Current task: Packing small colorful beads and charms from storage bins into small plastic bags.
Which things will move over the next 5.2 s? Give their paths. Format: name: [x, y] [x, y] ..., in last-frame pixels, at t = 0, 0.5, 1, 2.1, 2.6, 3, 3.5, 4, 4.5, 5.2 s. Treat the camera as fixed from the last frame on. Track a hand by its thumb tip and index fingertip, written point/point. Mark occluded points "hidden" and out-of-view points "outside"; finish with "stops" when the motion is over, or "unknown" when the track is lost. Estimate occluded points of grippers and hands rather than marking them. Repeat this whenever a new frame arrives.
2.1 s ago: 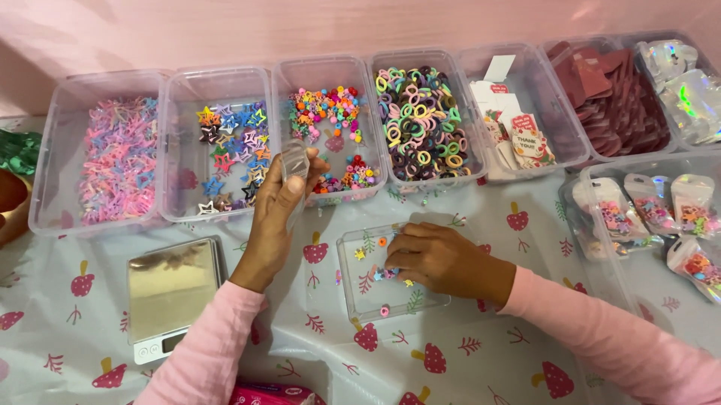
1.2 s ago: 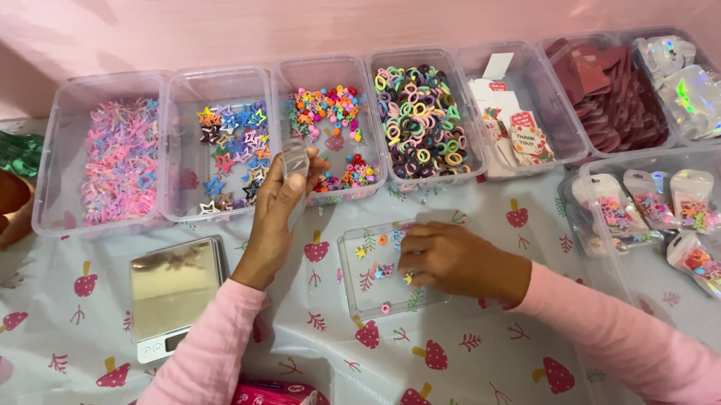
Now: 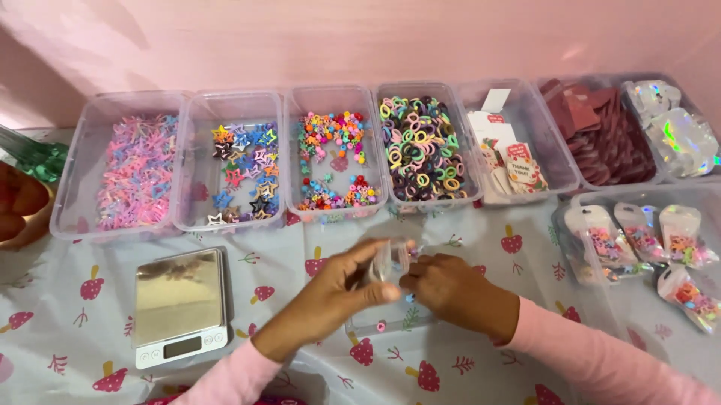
small holographic zip bag: [389, 264] [365, 274] [368, 272] [338, 286] [377, 296] [324, 268] [344, 281] [360, 284] [338, 274] [370, 305]
round pink bead: [381, 326] [381, 326] [381, 326] [381, 326] [381, 326] [381, 328] [371, 314] [358, 298] [340, 287] [367, 307]
small blue bead: [378, 290] [378, 290] [378, 290] [338, 306] [334, 293] [330, 283] [342, 298] hidden hidden hidden
left hand: [401, 292]/[414, 244] [368, 298]/[386, 255] [373, 297]/[387, 256] [302, 243]/[374, 262] [368, 277]/[407, 281] [297, 231]/[347, 242] [332, 254]/[375, 262] [341, 269]/[389, 260] [312, 249]/[366, 249] [356, 278]/[405, 278]
right hand: [412, 286]/[415, 293] [413, 296]/[416, 304] [415, 287]/[388, 292] [391, 292]/[382, 295] [394, 284]/[378, 285] [381, 324]/[381, 327] [393, 291]/[389, 291] [393, 271]/[382, 249] [381, 290]/[365, 284] [383, 292]/[364, 285]

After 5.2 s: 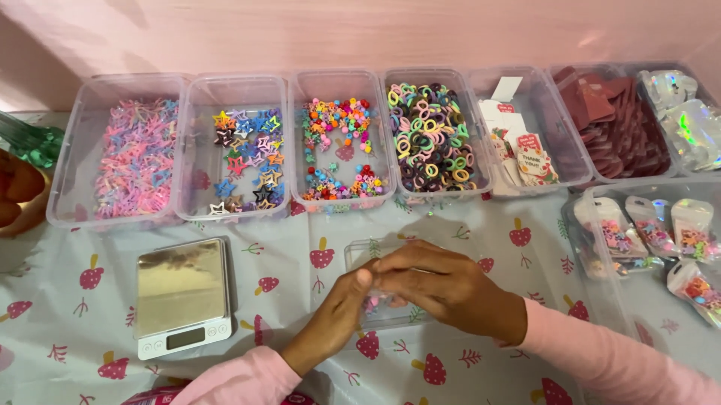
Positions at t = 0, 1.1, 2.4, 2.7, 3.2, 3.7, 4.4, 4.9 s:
small holographic zip bag: [377, 299] [373, 267] [370, 263] [370, 264] [380, 270] [369, 271] [464, 209] [476, 207]
round orange bead: hidden [378, 271] [371, 280] [369, 281] [378, 289] [371, 287] [463, 228] [477, 223]
left hand: [364, 272]/[412, 272] [348, 234]/[403, 245] [346, 241]/[400, 246] [348, 238]/[400, 253] [357, 247]/[407, 267] [343, 243]/[392, 256] [448, 173]/[484, 197] [460, 167]/[497, 195]
right hand: [392, 286]/[372, 279] [423, 256]/[412, 254] [425, 244]/[417, 247] [416, 238]/[411, 241] [415, 247]/[402, 247] [506, 144]/[490, 144] [506, 140]/[497, 141] [498, 135]/[502, 117]

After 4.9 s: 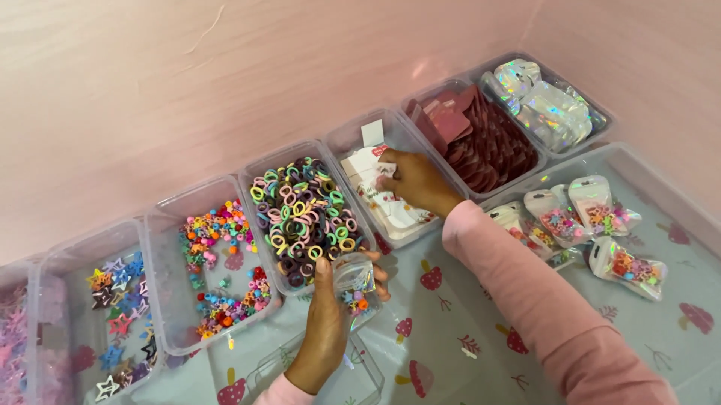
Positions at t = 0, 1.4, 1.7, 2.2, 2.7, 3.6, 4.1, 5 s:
small holographic zip bag: [355, 287] [305, 395] [300, 398] [303, 402] [300, 395] outside [287, 397] [306, 376]
small thank-you card: [384, 172] [278, 373] [273, 383] [283, 401] [276, 404] outside [276, 403] [298, 381]
round orange bead: [362, 304] outside outside outside outside hidden hidden [302, 400]
left hand: [317, 258]/[378, 260] [258, 382]/[330, 377] [248, 384]/[326, 362] [240, 390]/[328, 390] [242, 384]/[324, 354] [216, 393]/[303, 329] [227, 391]/[312, 346] [293, 368]/[296, 363]
right hand: [377, 183]/[377, 162] [290, 370]/[289, 355] [288, 373]/[282, 367] [288, 380]/[286, 383] [283, 381]/[288, 392] [279, 401]/[268, 398] [287, 399]/[284, 400] [299, 367]/[277, 335]

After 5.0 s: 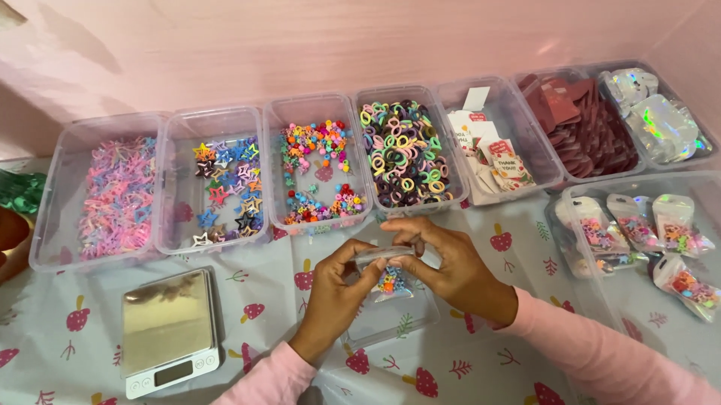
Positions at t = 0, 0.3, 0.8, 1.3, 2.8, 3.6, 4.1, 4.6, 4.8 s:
small holographic zip bag: [389, 273] [386, 275] [399, 223] [631, 188] [651, 315] stops
small holographic zip bag: hidden hidden hidden hidden [645, 117] [447, 212] [397, 260] [404, 267] [401, 280]
small thank-you card: [389, 271] [386, 272] [403, 221] hidden hidden hidden hidden hidden hidden
round orange bead: [389, 287] [383, 288] [401, 235] hidden hidden hidden hidden hidden hidden
left hand: [384, 261]/[385, 260] [381, 261]/[382, 260] [346, 242]/[358, 232] [364, 253]/[374, 250] [577, 178]/[583, 163] [467, 207]/[439, 137] [396, 262]/[386, 212] [396, 265]/[405, 238] [390, 260]/[394, 261]
right hand: [396, 259]/[385, 227] [393, 260]/[381, 230] [420, 207]/[411, 182] [652, 177]/[667, 143] [623, 141]/[631, 135] [433, 183]/[428, 152] [425, 236]/[419, 219] [427, 238]/[425, 236] [423, 249]/[412, 249]

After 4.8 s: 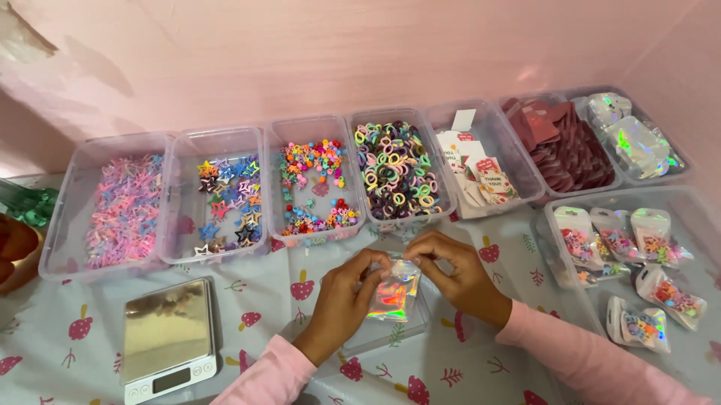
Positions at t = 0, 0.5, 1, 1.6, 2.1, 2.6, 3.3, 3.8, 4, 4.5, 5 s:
small holographic zip bag: [393, 289] [386, 271] [393, 280] [394, 287] [387, 282] [397, 283] [256, 213] [264, 212] [265, 213] [266, 213] [272, 213]
pinch of colorful beads: hidden hidden hidden hidden hidden hidden hidden hidden hidden [317, 213] [360, 293]
left hand: [383, 270]/[387, 271] [382, 262]/[372, 237] [382, 271]/[420, 286] [407, 303]/[422, 277] [401, 295]/[412, 289] [389, 277]/[407, 294] [236, 202]/[275, 193] [249, 202]/[280, 191] [248, 204]/[280, 193] [248, 207]/[281, 195] [255, 208]/[286, 196]
right hand: [414, 259]/[404, 259] [396, 286]/[392, 284] [394, 293]/[388, 288] [398, 303]/[393, 301] [384, 301]/[399, 289] [383, 312]/[389, 295] [398, 266]/[385, 241] [317, 216]/[307, 211] [315, 232]/[309, 211] [325, 212]/[315, 215] [354, 302]/[339, 297]

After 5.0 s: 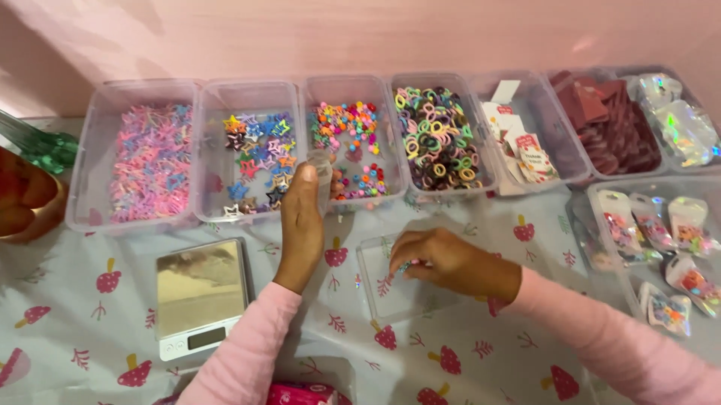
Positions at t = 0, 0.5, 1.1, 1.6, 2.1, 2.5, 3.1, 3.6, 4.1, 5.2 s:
small holographic zip bag: [320, 178] [336, 188] [388, 222] [421, 264] [373, 252] [390, 251] [380, 250] [379, 249] [415, 273] [364, 244]
round pink bead: hidden [440, 297] [440, 297] [440, 297] [440, 297] [440, 297] [440, 297] [438, 296] [438, 262] [365, 255]
left hand: [305, 171]/[333, 161] [323, 180]/[350, 171] [370, 202]/[409, 212] [407, 261]/[435, 265] [354, 225]/[396, 234] [375, 234]/[411, 252] [363, 233]/[398, 232] [365, 228]/[398, 234] [406, 254]/[427, 278] [343, 218]/[383, 219]
right hand: [399, 275]/[384, 270] [422, 253]/[410, 252] [421, 270]/[412, 269] [466, 250]/[461, 255] [421, 280]/[410, 270] [422, 272]/[418, 271] [426, 279]/[431, 274] [439, 297]/[443, 296] [441, 265]/[432, 257] [416, 287]/[391, 282]

